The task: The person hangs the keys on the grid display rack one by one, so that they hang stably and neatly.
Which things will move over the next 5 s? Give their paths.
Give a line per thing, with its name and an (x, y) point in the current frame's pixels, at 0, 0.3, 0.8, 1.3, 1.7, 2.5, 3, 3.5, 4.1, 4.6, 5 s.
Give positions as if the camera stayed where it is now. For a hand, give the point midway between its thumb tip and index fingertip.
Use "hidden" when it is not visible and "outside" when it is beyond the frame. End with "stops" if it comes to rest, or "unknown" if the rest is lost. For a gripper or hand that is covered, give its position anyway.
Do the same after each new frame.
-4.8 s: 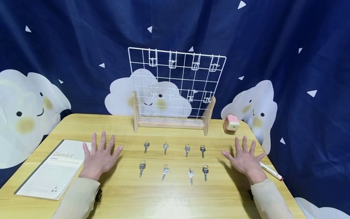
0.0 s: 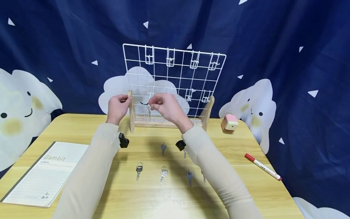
metal key with ring: (149, 111) (149, 102) (149, 95) (149, 70) (149, 64) stops
metal key with ring: (163, 148) (163, 148) (163, 148) (163, 148) (163, 148) (163, 148) (163, 148) (163, 148) (163, 148) (164, 146) (168, 137)
right hand: (148, 105) (149, 96) (149, 87) (149, 62) (151, 55) (150, 75) (161, 124) (164, 140) (161, 145) (164, 141) (168, 133)

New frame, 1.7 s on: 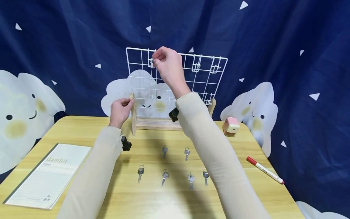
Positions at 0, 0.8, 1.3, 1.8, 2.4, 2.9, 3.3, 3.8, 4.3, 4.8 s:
metal key with ring: (165, 151) (165, 151) (165, 151) (165, 151) (165, 150) (166, 148) (170, 139) (171, 125) (172, 110) (173, 96)
right hand: (153, 59) (152, 78) (163, 126) (165, 142) (163, 147) (166, 143) (169, 135) (171, 121) (171, 105) (174, 89)

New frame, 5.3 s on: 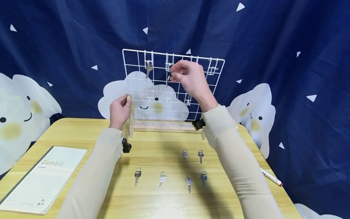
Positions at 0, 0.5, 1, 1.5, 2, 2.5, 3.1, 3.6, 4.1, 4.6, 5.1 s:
metal key with ring: (168, 81) (168, 71) stops
metal key with ring: (184, 155) (184, 155) (184, 155) (184, 155) (184, 155) (184, 155) (184, 155) (185, 156) (186, 156) (189, 139) (189, 135)
right hand: (170, 72) (172, 64) (172, 65) (172, 87) (178, 121) (185, 142) (185, 151) (183, 152) (184, 149) (188, 137) (189, 130)

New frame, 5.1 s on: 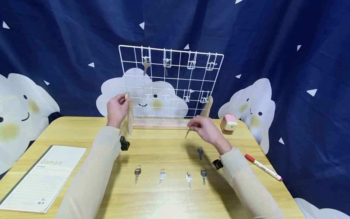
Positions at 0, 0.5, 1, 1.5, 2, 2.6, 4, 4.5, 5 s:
metal key with ring: (188, 132) (190, 120) (193, 107) (194, 91) (194, 78) (194, 71) (191, 72) stops
right hand: (188, 127) (191, 114) (193, 101) (194, 84) (197, 68) (197, 63) (200, 130) (201, 142) (200, 149)

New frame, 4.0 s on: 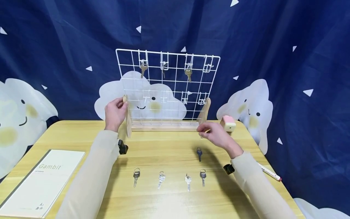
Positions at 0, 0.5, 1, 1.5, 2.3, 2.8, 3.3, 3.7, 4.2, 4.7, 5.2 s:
metal key with ring: (199, 153) (199, 153) (199, 153) (199, 154) (199, 155) (200, 146) (203, 139) (205, 131) (207, 120) (208, 107) (209, 95)
right hand: (198, 132) (199, 144) (199, 150) (198, 151) (199, 149) (200, 141) (203, 135) (205, 126) (208, 114) (209, 104) (210, 87)

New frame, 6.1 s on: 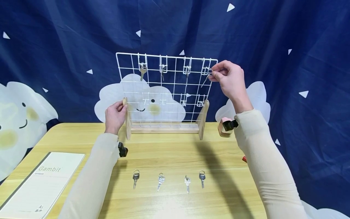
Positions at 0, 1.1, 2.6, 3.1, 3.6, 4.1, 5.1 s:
square-headed metal key with ring: (136, 178) (136, 178) (136, 178) (136, 178) (135, 178) (136, 179) (138, 166)
right hand: (211, 71) (209, 84) (145, 162) (137, 169) (134, 174) (135, 175) (138, 163)

